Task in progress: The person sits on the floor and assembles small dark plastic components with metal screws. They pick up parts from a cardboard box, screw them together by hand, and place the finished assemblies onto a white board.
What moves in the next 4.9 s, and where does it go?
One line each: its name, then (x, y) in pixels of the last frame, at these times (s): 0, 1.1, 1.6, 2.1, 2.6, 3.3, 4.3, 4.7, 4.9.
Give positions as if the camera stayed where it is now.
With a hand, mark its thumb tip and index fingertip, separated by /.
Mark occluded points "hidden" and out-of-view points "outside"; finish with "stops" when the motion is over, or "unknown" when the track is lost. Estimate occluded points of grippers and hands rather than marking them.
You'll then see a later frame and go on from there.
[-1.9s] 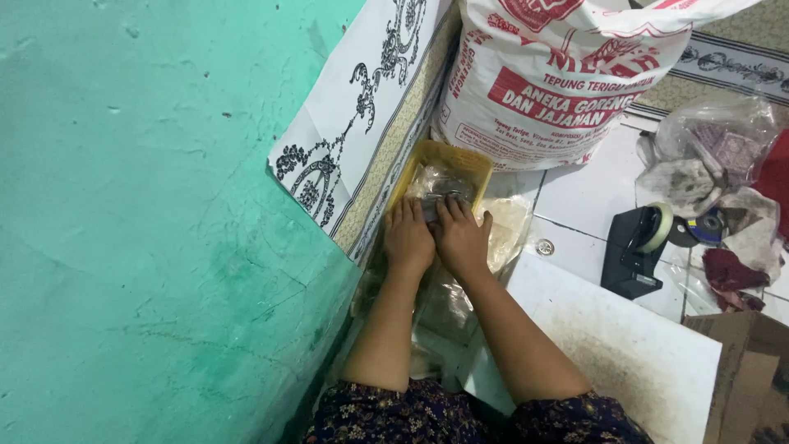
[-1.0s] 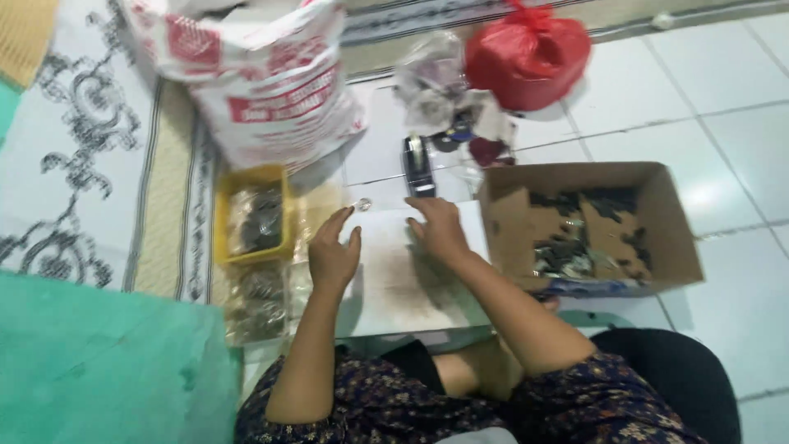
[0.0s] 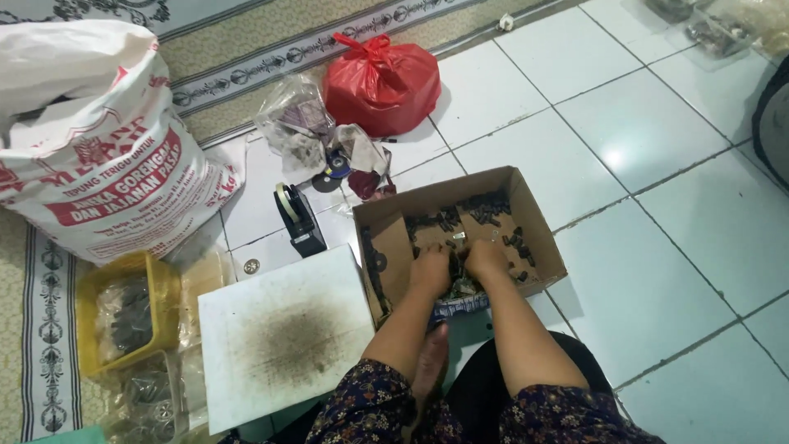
small dark plastic cylinder: hidden hidden hidden hidden hidden hidden (372, 308) (363, 324) (364, 329)
left hand: (442, 266)/(443, 253) (444, 258)/(436, 243) (432, 257)/(424, 251) (428, 263)/(428, 254) (398, 267)/(393, 265) (400, 264)/(395, 256) (387, 320)/(368, 300) (376, 337)/(355, 316) (373, 342)/(355, 323)
right hand: (472, 257)/(472, 264) (447, 248)/(450, 239) (480, 243)/(481, 236) (449, 276)/(452, 262) (463, 264)/(464, 258) (417, 271)/(415, 269) (386, 301)/(383, 292) (377, 319)/(376, 319) (373, 331)/(375, 330)

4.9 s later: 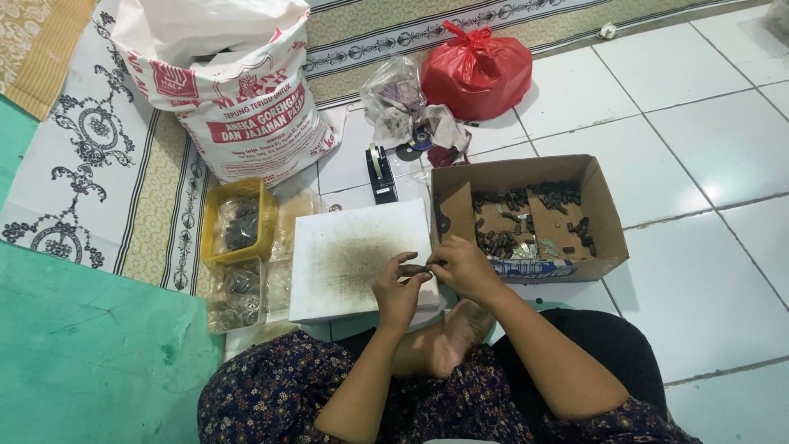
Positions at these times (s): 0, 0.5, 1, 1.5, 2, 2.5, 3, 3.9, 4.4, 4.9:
small dark plastic cylinder: (419, 269) (419, 276) (417, 280) (390, 259) (387, 257) stops
left hand: (428, 274)/(416, 255) (425, 281)/(413, 261) (424, 284)/(413, 261) (393, 260)/(392, 252) (421, 250)/(416, 238) (495, 252)/(496, 251) (506, 227)/(496, 221) (487, 214)/(480, 210) (479, 218)/(471, 210) (471, 254)/(471, 259)
right hand: (430, 264)/(431, 264) (431, 277)/(429, 273) (426, 282)/(426, 276) (415, 263)/(411, 252) (459, 227)/(452, 216) (516, 242)/(518, 247) (508, 225)/(512, 221) (489, 214)/(491, 208) (494, 232)/(496, 224) (506, 241)/(507, 243)

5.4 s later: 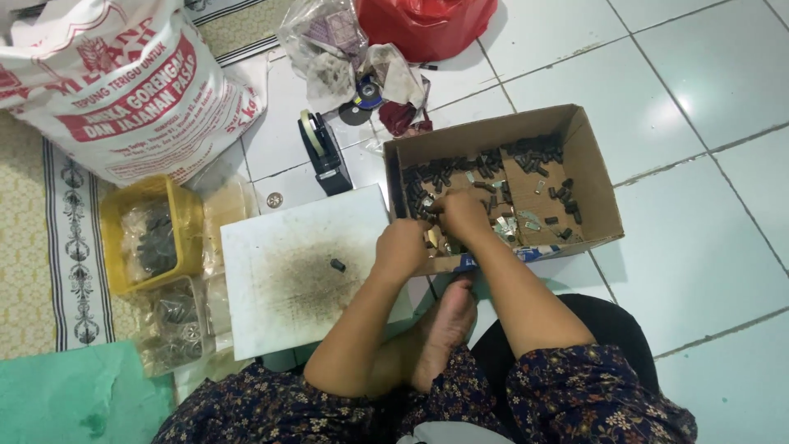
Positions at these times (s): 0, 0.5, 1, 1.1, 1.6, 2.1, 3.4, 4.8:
small dark plastic cylinder: hidden hidden (365, 287) (361, 297) (355, 305) (357, 303) (336, 276) (350, 261)
left hand: (420, 249)/(430, 235) (424, 235)/(428, 222) (359, 294)/(358, 283) (355, 304)/(355, 293) (353, 306)/(353, 295) (352, 304)/(352, 295) (332, 286)/(330, 279) (482, 217)/(486, 209)
right hand: (443, 214)/(433, 208) (440, 214)/(440, 210) (406, 234)/(403, 224) (375, 283)/(373, 272) (359, 313)/(357, 306) (358, 311)/(355, 307) (356, 274)/(354, 269) (503, 202)/(499, 193)

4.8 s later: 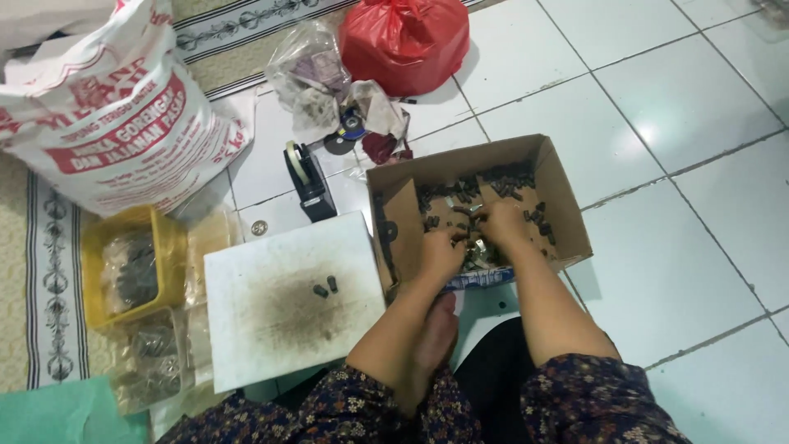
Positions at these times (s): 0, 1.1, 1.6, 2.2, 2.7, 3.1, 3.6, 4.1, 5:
small dark plastic cylinder: hidden hidden hidden (335, 350) (339, 353) (361, 350) (339, 322) (355, 286) (346, 292)
left hand: (461, 239)/(464, 232) (455, 240)/(448, 228) (462, 305)/(450, 286) (355, 345)/(344, 331) (354, 344)/(347, 334) (367, 348)/(362, 338) (349, 327)/(339, 309) (329, 322)/(324, 308) (453, 236)/(459, 227)
right hand: (481, 225)/(477, 217) (456, 226)/(455, 222) (503, 202)/(507, 198) (353, 334)/(352, 320) (359, 338)/(355, 328) (376, 342)/(377, 329) (355, 312)/(355, 301) (352, 286)/(352, 278) (496, 217)/(501, 210)

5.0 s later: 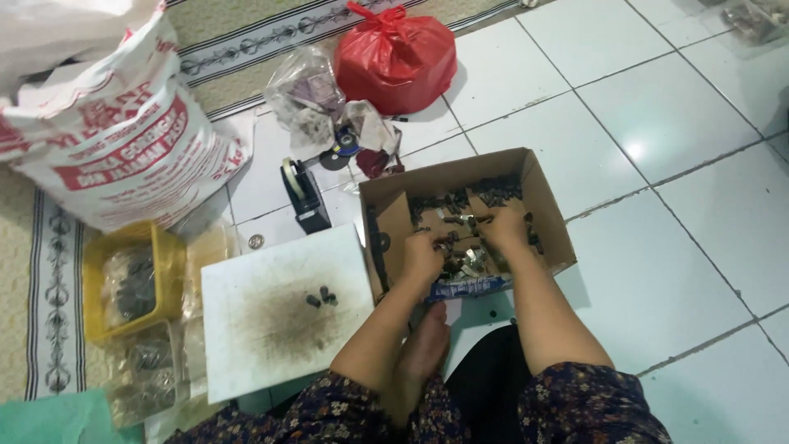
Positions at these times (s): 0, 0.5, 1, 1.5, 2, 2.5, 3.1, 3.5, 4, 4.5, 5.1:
small dark plastic cylinder: hidden hidden hidden hidden hidden hidden (412, 274) (363, 319) (344, 326) (351, 338) (366, 339)
left hand: (439, 245)/(444, 236) (444, 227)/(450, 200) (440, 251)/(442, 244) (428, 247)/(427, 231) (404, 263)/(406, 253) (422, 256)/(415, 241) (414, 275)/(412, 265) (369, 328)/(365, 310) (348, 328)/(350, 315) (358, 332)/(360, 322) (366, 338)/(371, 331)
right hand: (480, 226)/(485, 219) (464, 213)/(460, 201) (464, 220)/(461, 213) (460, 231)/(458, 216) (454, 234)/(450, 221) (426, 247)/(433, 234) (450, 228)/(450, 229) (388, 289)/(398, 279) (349, 329)/(347, 315) (349, 346)/(347, 352) (373, 342)/(366, 332)

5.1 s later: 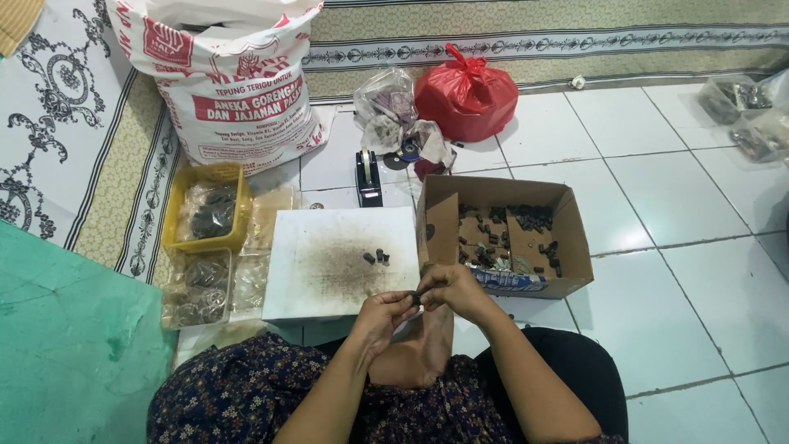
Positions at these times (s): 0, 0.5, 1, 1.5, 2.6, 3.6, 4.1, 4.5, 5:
small dark plastic cylinder: (414, 297) (405, 278) (394, 262) (405, 260) (390, 252) stops
small dark plastic cylinder: hidden hidden hidden hidden hidden (420, 274) (382, 294) stops
left hand: (415, 297)/(416, 295) (401, 279)/(402, 276) (372, 267)/(371, 265) (382, 253)/(379, 249) (473, 255)/(478, 235) (428, 280)/(421, 267) (390, 303)/(385, 287) (387, 304)/(383, 292) (381, 296)/(378, 286)
right hand: (422, 299)/(417, 290) (411, 282)/(411, 271) (388, 265)/(390, 259) (392, 263)/(398, 252) (486, 251)/(491, 259) (431, 261)/(435, 268) (397, 286)/(393, 292) (392, 290)/(393, 291) (392, 291)/(387, 292)

